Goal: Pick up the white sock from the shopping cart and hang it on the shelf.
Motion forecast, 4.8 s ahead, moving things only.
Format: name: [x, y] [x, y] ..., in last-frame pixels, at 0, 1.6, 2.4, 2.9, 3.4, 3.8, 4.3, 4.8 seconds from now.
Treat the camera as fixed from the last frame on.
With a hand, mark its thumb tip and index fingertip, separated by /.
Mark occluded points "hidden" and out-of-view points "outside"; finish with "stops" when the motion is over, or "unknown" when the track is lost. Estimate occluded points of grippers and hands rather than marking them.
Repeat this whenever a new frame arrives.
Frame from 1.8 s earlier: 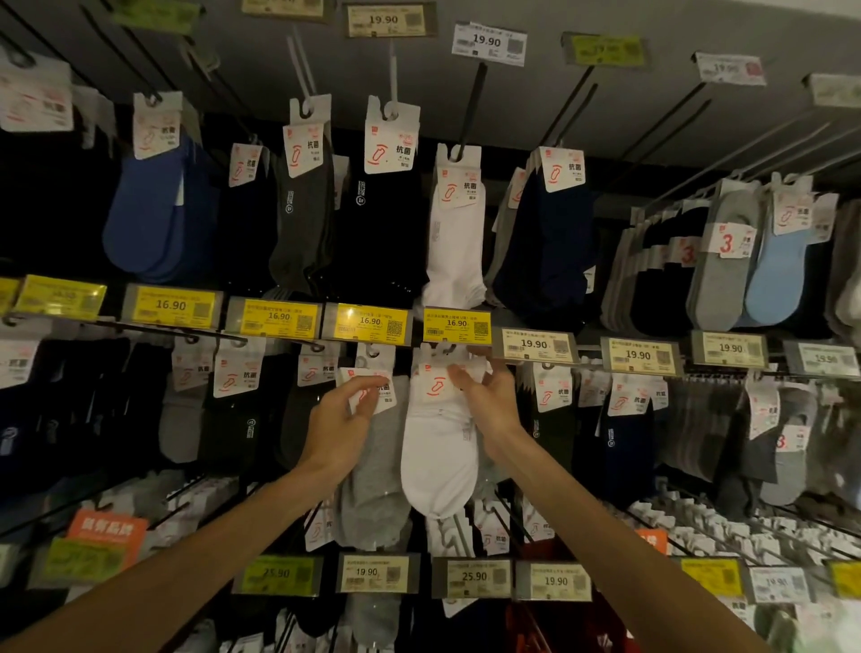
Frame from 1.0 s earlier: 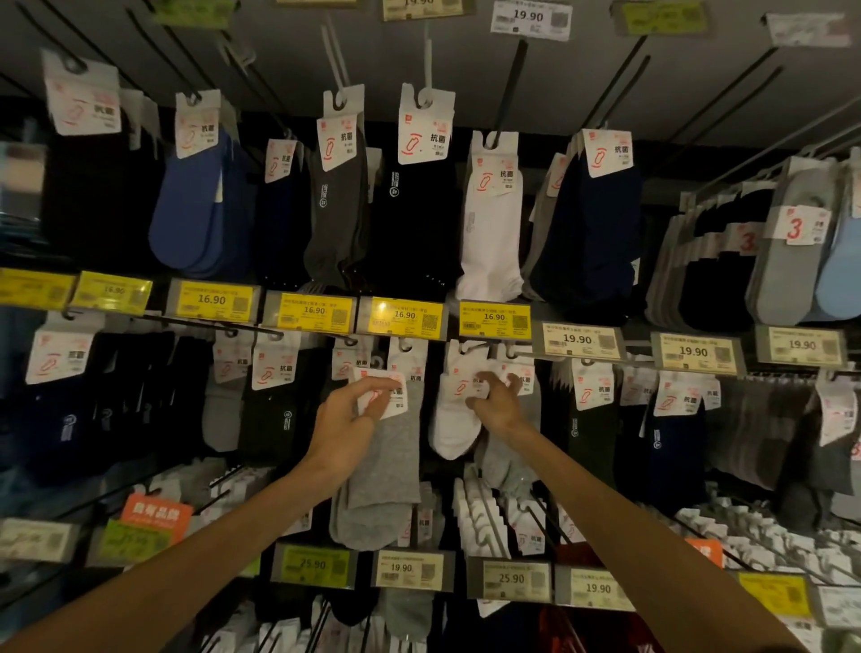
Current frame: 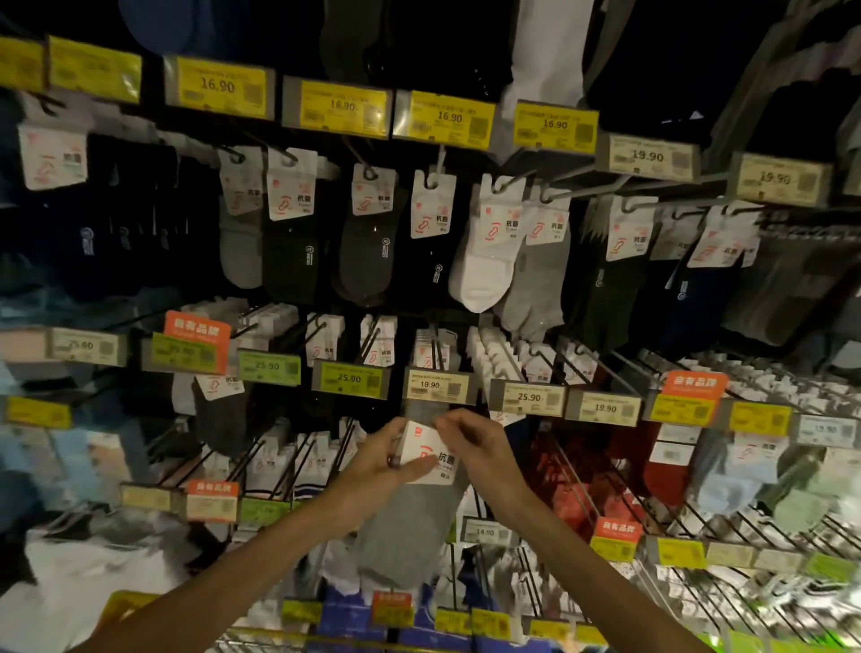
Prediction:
plain gray sock pair: [410, 509] [419, 458] [424, 431] [426, 417] [426, 417] hidden hidden hidden
left hand: [436, 458]/[432, 432] [428, 412]/[428, 404] unknown
right hand: [440, 421]/[430, 430] [432, 407]/[433, 388] unknown

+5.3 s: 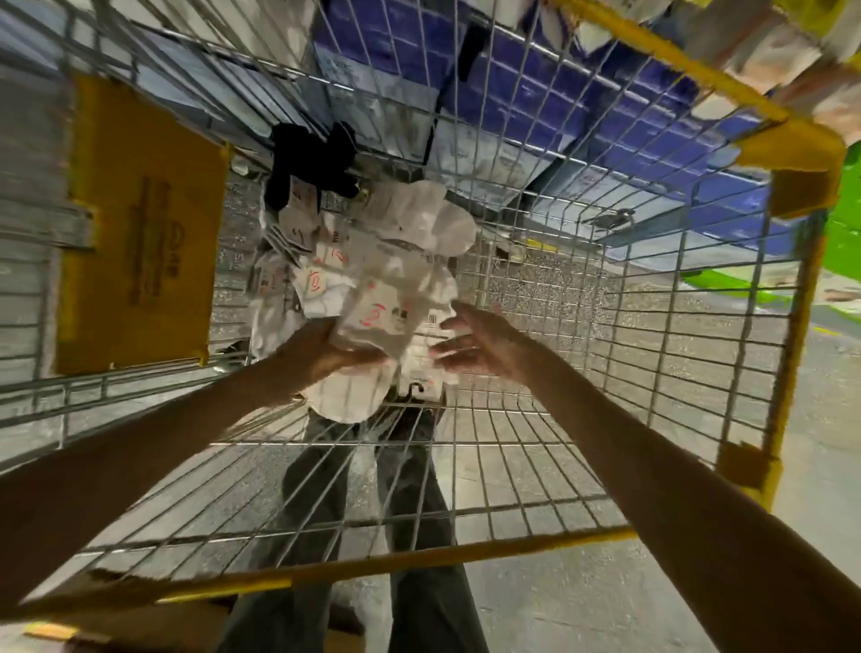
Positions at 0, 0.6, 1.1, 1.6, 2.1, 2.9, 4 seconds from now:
white ankle sock pair: [366, 347] [322, 328] [317, 337] [311, 302] [291, 308] [250, 315] [166, 163]
white ankle sock pair: [426, 343] [426, 333] [425, 330] [387, 332] [339, 318] [281, 324] [295, 254]
left hand: [390, 367]/[387, 335] [334, 346]/[336, 324] [331, 352]/[328, 327] [303, 336]/[299, 299] [335, 366]/[327, 296] [265, 306]/[233, 310] outside/[182, 35]
right hand: [445, 310]/[437, 334] [422, 366]/[477, 348] [414, 361]/[470, 344] [389, 333]/[403, 322] [358, 307]/[340, 324] [281, 220]/[296, 236] unknown

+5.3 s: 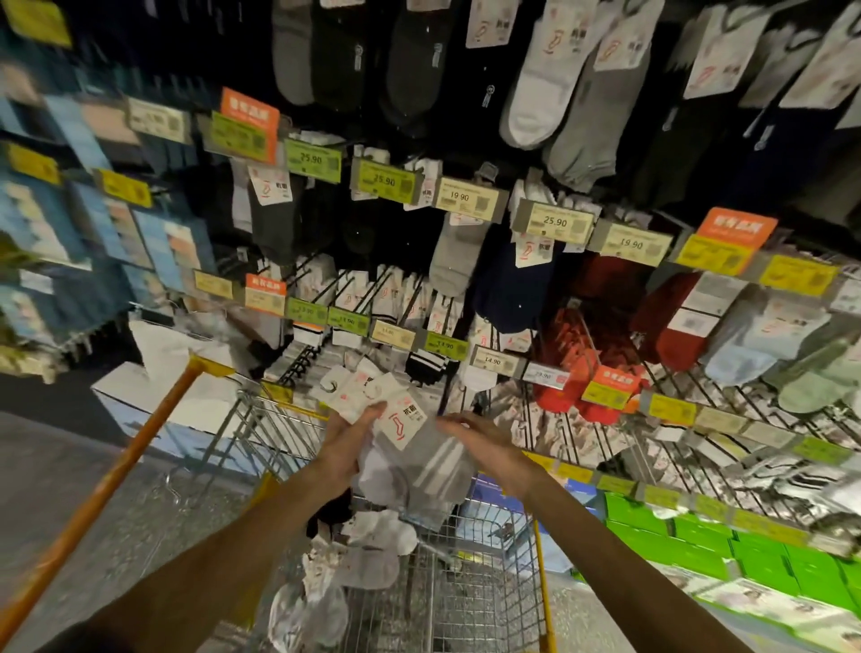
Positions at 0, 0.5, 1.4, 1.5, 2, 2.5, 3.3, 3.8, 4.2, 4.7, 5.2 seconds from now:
white ankle sock pair: [361, 438] [320, 413] [305, 403] [302, 400] [321, 392] [324, 399] [336, 403] [338, 404] [342, 396] [388, 330] [473, 100]
white ankle sock pair: [382, 458] [324, 421] [331, 393] [328, 390] [348, 381] [351, 388] [364, 394] [373, 405] [394, 405] [446, 339] [556, 118]
gray sock pair with white stripes: [424, 451] [349, 434] [378, 386] [379, 370] [385, 362] [385, 361] [395, 296] [395, 296] [395, 296] hidden hidden
left hand: [385, 411]/[376, 407] [352, 387]/[353, 377] [340, 370]/[338, 378] [337, 370]/[335, 374] [351, 369]/[350, 364] [349, 371]/[345, 373] [362, 379]/[356, 379] [360, 369]/[362, 378] [357, 376]/[363, 374] [412, 311]/[409, 302] [512, 58]/[493, 7]
right hand: [435, 423]/[435, 428] [367, 409]/[387, 401] [391, 382]/[400, 379] [387, 372]/[399, 374] [392, 371]/[399, 368] [399, 355]/[402, 351] [396, 369]/[388, 377] [386, 399]/[387, 400] [407, 389]/[419, 399] [460, 327]/[459, 321] [585, 75]/[585, 67]

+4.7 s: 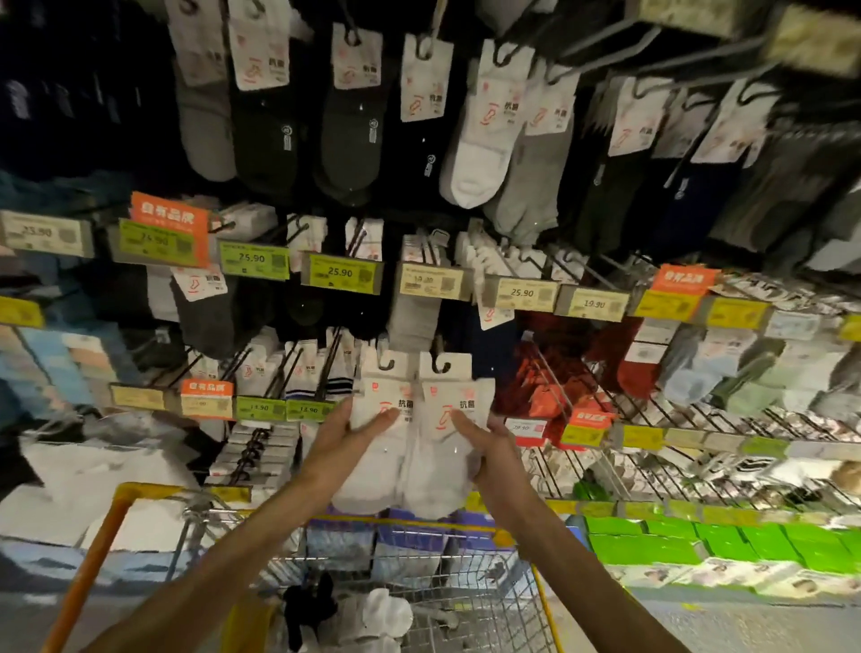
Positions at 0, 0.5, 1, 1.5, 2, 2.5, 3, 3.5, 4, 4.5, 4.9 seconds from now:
white ankle sock pair: [373, 438] [462, 199] [481, 181] [476, 161] [451, 143] [496, 155] [561, 140] [532, 135] [504, 125] [486, 136] [507, 116]
white ankle sock pair: [441, 442] [531, 218] [546, 172] [533, 150] [516, 138] [549, 56] hidden hidden hidden hidden hidden
left hand: [396, 411]/[389, 399] [481, 165]/[452, 113] [489, 121]/[511, 111] [478, 89]/[504, 77] [441, 94]/[451, 55] [492, 106]/[470, 44] [558, 69]/[536, 7] [528, 79]/[510, 34] [500, 129]/[518, 88] [483, 153]/[497, 102] [483, 182]/[498, 131]
right hand: [451, 422]/[445, 410] [555, 177]/[548, 163] [575, 106]/[571, 95] [573, 43]/[567, 78] [555, 66]/[540, 86] [541, 103]/[507, 115] [583, 72]/[568, 61] [556, 75]/[569, 65] [496, 138]/[516, 83] [495, 156]/[494, 99] [498, 176]/[496, 121]

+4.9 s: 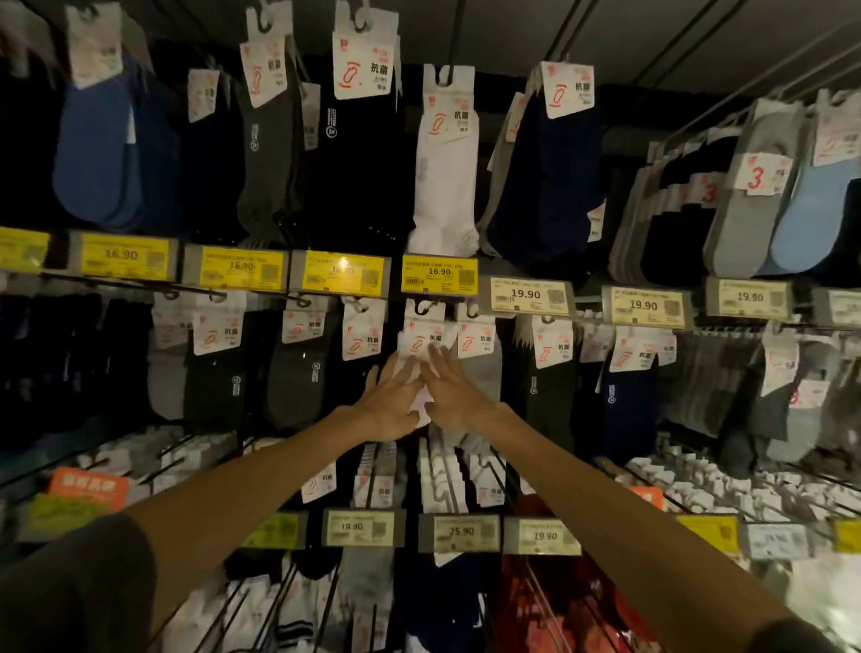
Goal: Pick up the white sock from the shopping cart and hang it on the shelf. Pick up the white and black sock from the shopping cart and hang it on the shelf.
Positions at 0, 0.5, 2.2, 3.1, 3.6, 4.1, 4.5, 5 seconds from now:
left hand: [415, 410]/[425, 363] [360, 616]/[380, 581] outside outside outside outside outside outside
right hand: [430, 402]/[424, 355] [384, 590]/[372, 571] outside outside outside outside outside outside

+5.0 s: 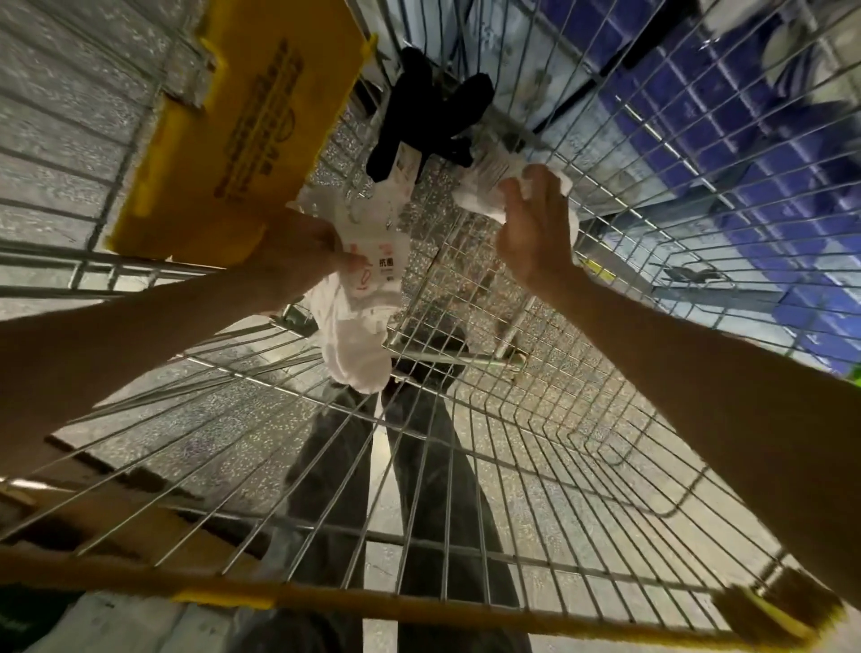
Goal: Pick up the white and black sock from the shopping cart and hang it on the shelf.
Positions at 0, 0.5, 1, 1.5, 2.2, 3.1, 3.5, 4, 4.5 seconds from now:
white sock pairs with labels: [339, 303] [351, 283] [350, 276] hidden hidden hidden hidden hidden hidden
white ankle sock pair: [367, 296] [391, 276] [410, 259] hidden hidden hidden hidden hidden hidden
white ankle sock pair: [518, 193] [481, 258] [498, 254] outside hidden hidden hidden hidden hidden
left hand: [360, 269]/[356, 251] [388, 256]/[372, 233] [413, 230]/[395, 212] unknown
right hand: [512, 225]/[507, 180] [471, 263]/[485, 206] [519, 271]/[478, 252] unknown

